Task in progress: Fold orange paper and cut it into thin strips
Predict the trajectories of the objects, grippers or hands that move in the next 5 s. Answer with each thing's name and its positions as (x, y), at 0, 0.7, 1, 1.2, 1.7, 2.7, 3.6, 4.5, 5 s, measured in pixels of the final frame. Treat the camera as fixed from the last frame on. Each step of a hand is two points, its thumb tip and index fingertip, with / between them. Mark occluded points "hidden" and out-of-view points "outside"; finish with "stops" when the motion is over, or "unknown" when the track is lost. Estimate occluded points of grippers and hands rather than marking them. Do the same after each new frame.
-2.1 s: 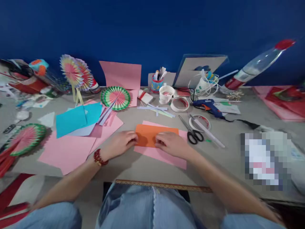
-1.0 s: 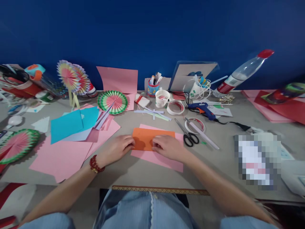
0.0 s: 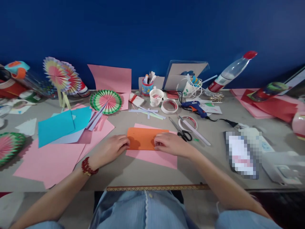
left hand: (129, 144)/(128, 148) (129, 145)/(127, 148) (129, 144)/(128, 148) (129, 144)/(127, 148) (129, 144)/(127, 148) (130, 148)/(145, 148) (133, 152)/(142, 150) (132, 181)/(132, 151) (132, 182)/(132, 150)
right hand: (156, 147)/(159, 148) (162, 145)/(165, 147) (162, 146)/(166, 148) (162, 146)/(165, 147) (161, 147)/(165, 148) (172, 147)/(167, 151) (170, 152)/(158, 151) (185, 164)/(169, 154) (158, 156)/(153, 146)

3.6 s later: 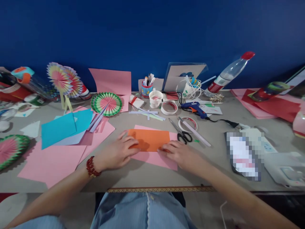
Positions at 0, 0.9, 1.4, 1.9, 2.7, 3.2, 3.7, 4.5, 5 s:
left hand: (133, 153)/(142, 151) (132, 182)/(133, 152) (133, 183)/(132, 151) (138, 168)/(143, 152) (141, 143)/(143, 142) (135, 150)/(139, 146) (137, 152)/(138, 154) (132, 146)/(130, 149) (131, 144)/(129, 148)
right hand: (170, 153)/(158, 152) (185, 165)/(169, 155) (158, 157)/(153, 147) (151, 151)/(150, 147) (160, 150)/(155, 146) (167, 152)/(164, 153) (162, 155)/(160, 156) (153, 147)/(153, 149) (152, 146)/(153, 147)

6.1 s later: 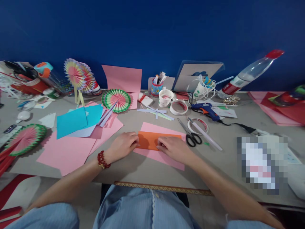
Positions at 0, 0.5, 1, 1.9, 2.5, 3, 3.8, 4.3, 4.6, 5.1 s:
left hand: (139, 142)/(136, 145) (139, 143)/(136, 145) (139, 143)/(136, 145) (139, 143)/(135, 145) (139, 143)/(136, 145) (138, 143)/(136, 145) (149, 157)/(156, 151) (152, 162)/(161, 150) stops
right hand: (159, 145)/(159, 146) (160, 147)/(161, 148) (160, 147)/(162, 149) (159, 147)/(162, 149) (159, 148)/(162, 149) (159, 148)/(162, 149) (168, 148)/(170, 150) (178, 149)/(179, 153) (179, 150)/(181, 153) (179, 150)/(182, 153)

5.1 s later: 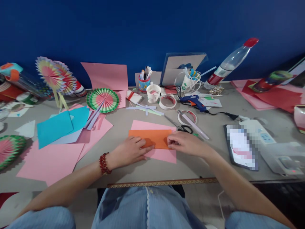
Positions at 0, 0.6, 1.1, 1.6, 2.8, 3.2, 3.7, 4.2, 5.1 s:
orange paper sheet: (151, 139) (150, 139) (151, 140) (151, 139) (150, 139) (136, 140) (144, 130) (145, 139) (148, 140)
left hand: (145, 159)/(153, 147) (147, 162)/(155, 147) (146, 163)/(155, 147) (147, 164)/(154, 147) (124, 155)/(126, 147) (139, 149)/(143, 152) (135, 136)/(138, 131) (136, 146)/(141, 141) (133, 145)/(133, 147)
right hand: (170, 145)/(173, 147) (171, 144)/(170, 145) (176, 157)/(170, 148) (163, 158)/(160, 145) (165, 148)/(162, 146) (148, 157)/(149, 153) (159, 142)/(150, 139) (164, 147)/(160, 146) (151, 145)/(152, 146)

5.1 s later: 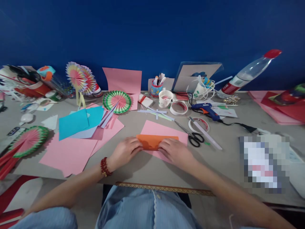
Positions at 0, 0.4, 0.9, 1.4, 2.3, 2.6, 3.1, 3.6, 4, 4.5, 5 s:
left hand: (142, 147)/(141, 149) (138, 142)/(138, 145) stops
right hand: (160, 149)/(160, 150) (159, 145)/(160, 146) (159, 145)/(161, 147) (159, 145)/(160, 146) (159, 146)/(160, 146) (161, 145)/(162, 147) (162, 146)/(164, 148) (170, 146)/(173, 147) (173, 145)/(175, 147) stops

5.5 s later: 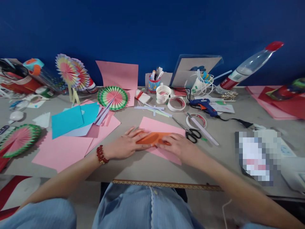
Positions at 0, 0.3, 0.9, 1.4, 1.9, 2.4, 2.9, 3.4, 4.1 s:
orange paper sheet: (153, 139) (153, 139) (154, 139) (154, 140) (154, 139) (154, 137) (152, 135) (160, 134) (158, 140)
left hand: (134, 146)/(154, 145) (134, 147)/(152, 145) (132, 165)/(139, 146) (130, 162)/(138, 146) (126, 160)/(132, 146) (126, 158)/(132, 145) (134, 152)/(142, 149) (146, 138)/(150, 135) (146, 143)/(148, 141)
right hand: (172, 147)/(157, 146) (170, 148)/(157, 146) (162, 152)/(157, 146) (182, 153)/(176, 146) (183, 151)/(178, 146) (172, 142)/(170, 132) (162, 143)/(160, 138) (164, 154)/(153, 155) (171, 147)/(162, 145)

